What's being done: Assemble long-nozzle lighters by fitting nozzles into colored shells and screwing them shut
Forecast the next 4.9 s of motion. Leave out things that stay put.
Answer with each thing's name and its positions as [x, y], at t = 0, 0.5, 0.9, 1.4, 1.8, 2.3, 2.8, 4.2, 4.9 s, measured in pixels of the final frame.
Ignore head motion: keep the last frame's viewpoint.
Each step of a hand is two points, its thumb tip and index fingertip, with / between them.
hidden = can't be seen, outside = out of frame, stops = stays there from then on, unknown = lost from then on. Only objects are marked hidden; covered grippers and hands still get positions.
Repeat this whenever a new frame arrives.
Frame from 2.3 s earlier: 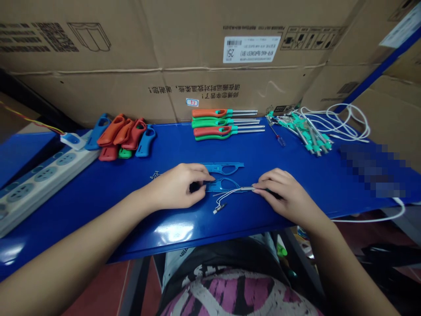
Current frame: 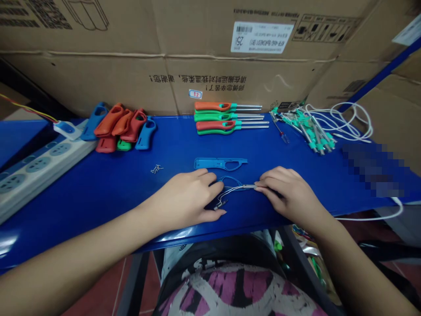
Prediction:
metal nozzle with green collar and white wires: [251, 186] [250, 182] [254, 188] [256, 192] [255, 194] [255, 197] [251, 201] [253, 189] [247, 190]
blue lighter shell half: [227, 183] [230, 192] [230, 192] [230, 192] [230, 192] [230, 192] [230, 192] [223, 187] [224, 186]
left hand: [224, 211]/[220, 190] [226, 195]/[223, 191] [229, 182]/[227, 186] [229, 182]/[225, 173] [226, 165]/[223, 164] [224, 168]/[218, 169] [215, 182]/[218, 179] [215, 183]/[218, 187] [217, 182]/[217, 186]
right hand: [258, 188]/[258, 190] [258, 185]/[254, 187] [260, 188]/[260, 197] [264, 194]/[261, 202] [266, 197]/[260, 204] [262, 203]/[259, 200] [261, 205]/[254, 202] [261, 190]/[256, 191] [247, 194]/[242, 186]

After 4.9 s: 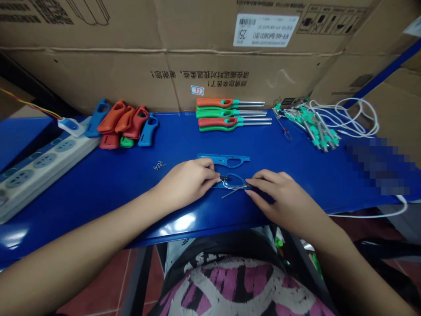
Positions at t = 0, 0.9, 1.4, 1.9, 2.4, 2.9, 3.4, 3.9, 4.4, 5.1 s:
metal nozzle with green collar and white wires: [249, 187] [283, 181] [290, 182] [277, 181] [281, 177] [283, 177] [279, 176] [280, 175] [245, 185] [246, 184]
blue lighter shell half: [225, 183] [222, 183] [222, 183] [221, 182] [224, 180] [224, 181] [225, 181] [225, 180] [234, 178] [236, 179]
left hand: [219, 179]/[219, 182] [215, 188]/[222, 175] [218, 187]/[222, 180] [220, 186]/[225, 174] [221, 187]/[227, 178] [221, 187]/[228, 178] [221, 187]/[229, 178] [221, 187]/[228, 178] [226, 190]/[235, 186] [222, 190]/[235, 186]
right hand: [249, 190]/[243, 183] [236, 178]/[231, 182] [233, 180]/[231, 180] [230, 190]/[223, 179] [234, 190]/[228, 177] [236, 193]/[228, 188] [237, 192]/[228, 186] [239, 191]/[230, 184] [248, 188]/[243, 188] [246, 191]/[248, 191]

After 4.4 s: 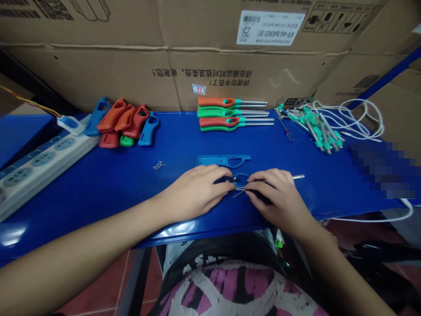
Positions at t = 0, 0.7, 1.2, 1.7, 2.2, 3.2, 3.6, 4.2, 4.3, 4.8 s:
metal nozzle with green collar and white wires: [246, 187] [248, 186] [245, 186] [273, 170] [262, 170] [241, 185] [244, 183] [242, 183] stops
left hand: [227, 192]/[236, 188] [223, 191]/[237, 188] [223, 191]/[237, 188] [222, 191]/[236, 187] [221, 187]/[234, 182] [216, 191]/[232, 185] [216, 194]/[232, 186] [216, 194]/[230, 186] [217, 192]/[231, 186] [218, 191]/[231, 186]

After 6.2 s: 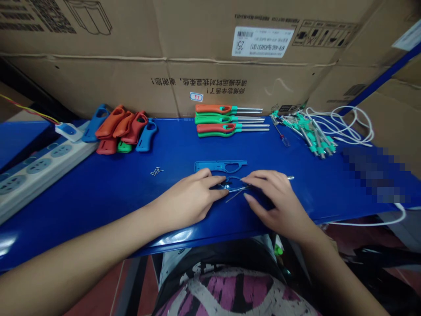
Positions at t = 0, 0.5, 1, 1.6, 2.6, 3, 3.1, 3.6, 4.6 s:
metal nozzle with green collar and white wires: [246, 188] [263, 184] [263, 184] [263, 184] [239, 189] [237, 190] [236, 190] [235, 190] [283, 179]
blue lighter shell half: [230, 184] [231, 184] [231, 184] [231, 184] [222, 187] [221, 187] [220, 188] [219, 187] [221, 191]
small green plastic trigger: hidden hidden hidden [263, 153] [233, 185] [230, 185] stops
left hand: [213, 197]/[228, 192] [212, 194]/[229, 191] [211, 195]/[230, 191] [214, 192]/[231, 186] [220, 194]/[226, 184] [220, 194]/[226, 185] [220, 194]/[226, 185] [219, 193]/[226, 185] [219, 194]/[232, 182]
right hand: [249, 193]/[243, 180] [313, 153]/[311, 146] [306, 129]/[310, 131] [270, 156]/[271, 159] [243, 186]/[243, 189] [240, 186]/[238, 189] [241, 186]/[239, 190] [240, 188]/[236, 191] [245, 191]/[237, 193]

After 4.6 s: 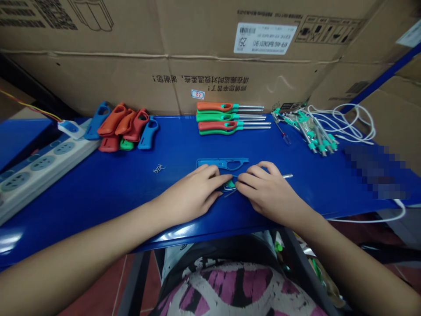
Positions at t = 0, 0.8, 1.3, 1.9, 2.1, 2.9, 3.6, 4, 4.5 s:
metal nozzle with green collar and white wires: [285, 176] [262, 179] [262, 179] [262, 179] [262, 179] [262, 179] [278, 174] [290, 181] [290, 185]
clear lighter gas tank: hidden hidden hidden hidden [276, 126] [213, 159] [217, 169] [221, 172] [222, 176]
left hand: [221, 191]/[234, 179] [222, 188]/[228, 176] [219, 188]/[225, 178] [221, 188]/[223, 178] [229, 187]/[229, 169] [218, 158]/[217, 165] [224, 169]/[223, 174] [226, 173]/[229, 176] [228, 177]/[231, 180]
right hand: [246, 188]/[239, 191] [317, 130]/[319, 128] [307, 122]/[314, 129] [312, 117]/[316, 125] [284, 135]/[281, 139] [232, 193]/[231, 195] [241, 178]/[241, 181] [242, 184]/[229, 181] [241, 182]/[231, 179]

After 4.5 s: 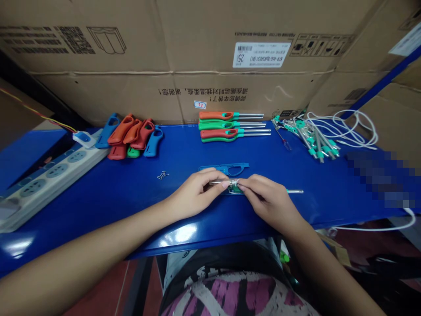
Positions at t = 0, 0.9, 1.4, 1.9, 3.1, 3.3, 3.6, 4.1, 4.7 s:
left hand: [229, 184]/[232, 186] [230, 183]/[231, 184] [230, 182]/[231, 184] [229, 184]/[232, 186] [232, 187]/[235, 188] [233, 188]/[236, 187] [233, 189]/[237, 188] stops
right hand: [242, 188]/[232, 185] [245, 184]/[238, 183] [245, 184]/[240, 184] [245, 185]/[239, 185] [246, 185]/[240, 187] [246, 186]/[239, 188] [244, 186]/[238, 188] [245, 182]/[243, 186] [244, 183]/[243, 189]

